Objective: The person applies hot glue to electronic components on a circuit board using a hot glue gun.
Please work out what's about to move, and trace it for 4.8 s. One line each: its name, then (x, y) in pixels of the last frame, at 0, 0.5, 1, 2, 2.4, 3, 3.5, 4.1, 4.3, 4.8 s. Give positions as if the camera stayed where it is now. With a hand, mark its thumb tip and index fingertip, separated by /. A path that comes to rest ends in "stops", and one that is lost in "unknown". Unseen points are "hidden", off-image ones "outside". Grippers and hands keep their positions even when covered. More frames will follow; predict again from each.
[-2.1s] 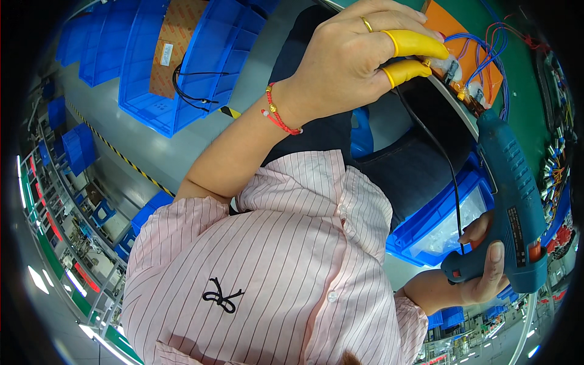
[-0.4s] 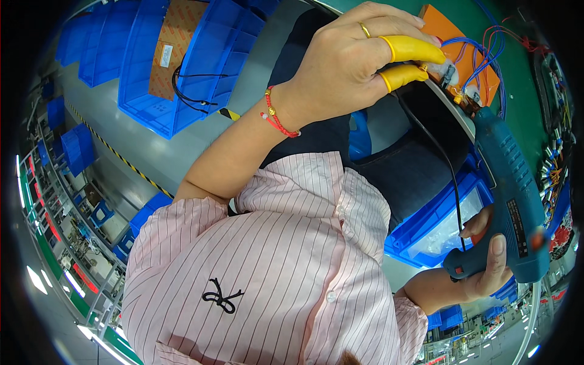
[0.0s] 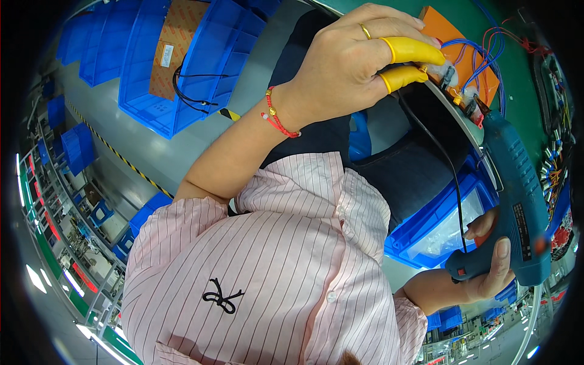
teal hot glue gun: (521, 193) (521, 190) (514, 180) (524, 179) (533, 188) (538, 178) (535, 168) (537, 165) (533, 159) (531, 159)
right hand: (509, 241)/(523, 200) (512, 240)/(523, 197) (505, 230)/(516, 188) (512, 224)/(511, 183) (523, 217)/(516, 182) (534, 196)/(526, 171) (533, 184)/(521, 164) (535, 182)/(520, 163) (531, 175)/(516, 171) (546, 187)/(543, 193)

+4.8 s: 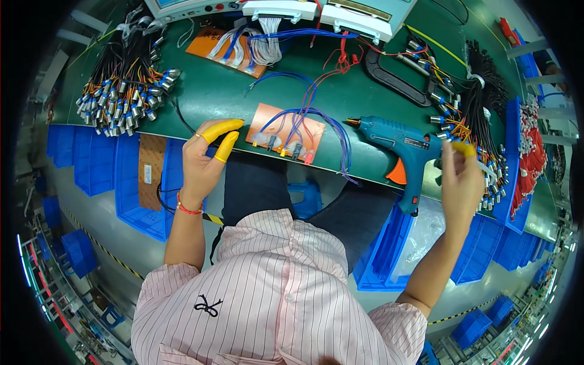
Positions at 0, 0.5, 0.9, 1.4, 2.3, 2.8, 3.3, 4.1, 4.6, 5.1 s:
left hand: (233, 138)/(236, 124) (237, 145)/(240, 130) (265, 145)/(270, 129) (270, 154)/(273, 137) (286, 171)/(293, 166) (293, 162)/(305, 175) (285, 159)/(302, 175) (272, 176)/(276, 178) (251, 21)/(260, 11) (254, 33)/(255, 21)
right hand: (446, 145)/(454, 151) (433, 118)/(435, 112) (330, 183)/(333, 174) (320, 170)/(324, 158) (323, 169)/(325, 157) (325, 169)/(327, 159) (324, 171)/(325, 158) (310, 178)/(304, 162) (332, 177)/(335, 173) (341, 183)/(341, 174)

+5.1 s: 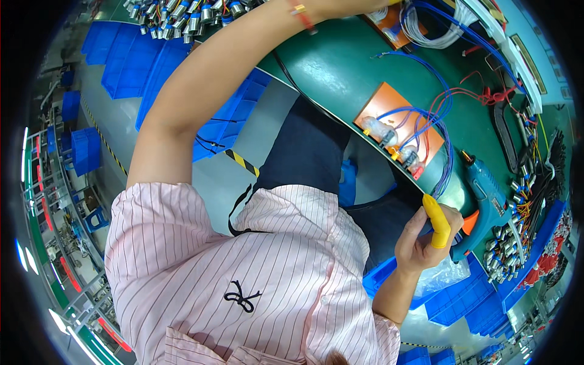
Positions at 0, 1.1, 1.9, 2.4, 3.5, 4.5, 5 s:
black pen: hidden (452, 228) (445, 207) (445, 206) (453, 189) stops
left hand: outside (385, 165)/(395, 180) (381, 162)/(393, 181) (380, 160)/(392, 180) (382, 149)/(407, 165) (383, 149)/(408, 167) unknown
right hand: (422, 207)/(429, 202) (457, 205)/(442, 193) (421, 173)/(426, 175) (421, 168)/(426, 174) (442, 153)/(440, 149) (441, 153)/(439, 154) (441, 153)/(440, 154)

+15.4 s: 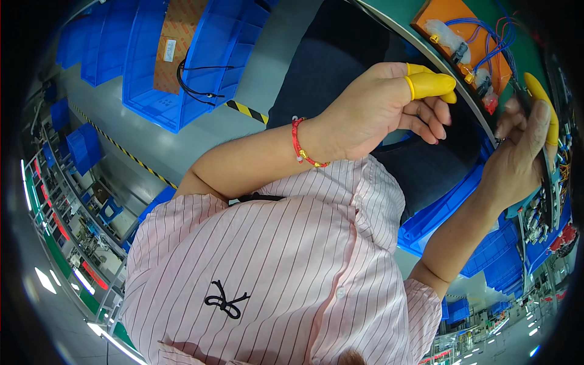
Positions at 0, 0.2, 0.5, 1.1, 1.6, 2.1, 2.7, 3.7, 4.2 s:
black pen: (545, 155) (532, 158) (528, 163) (520, 158) (500, 182) (476, 195) (476, 197) (514, 196) hidden
left hand: (430, 77)/(452, 99) (424, 75)/(439, 92) (435, 65)/(452, 84) (435, 63)/(458, 76) (436, 87)/(452, 102) (455, 129)/(463, 122) (440, 107)/(443, 107) (401, 56)/(407, 70) (409, 71)/(414, 69)
right hand: (539, 105)/(527, 85) (530, 108)/(521, 84) (523, 111)/(519, 89) (515, 107)/(511, 82) (488, 134)/(506, 124) (455, 159)/(481, 151) (461, 160)/(481, 153) (506, 148)/(517, 132) unknown

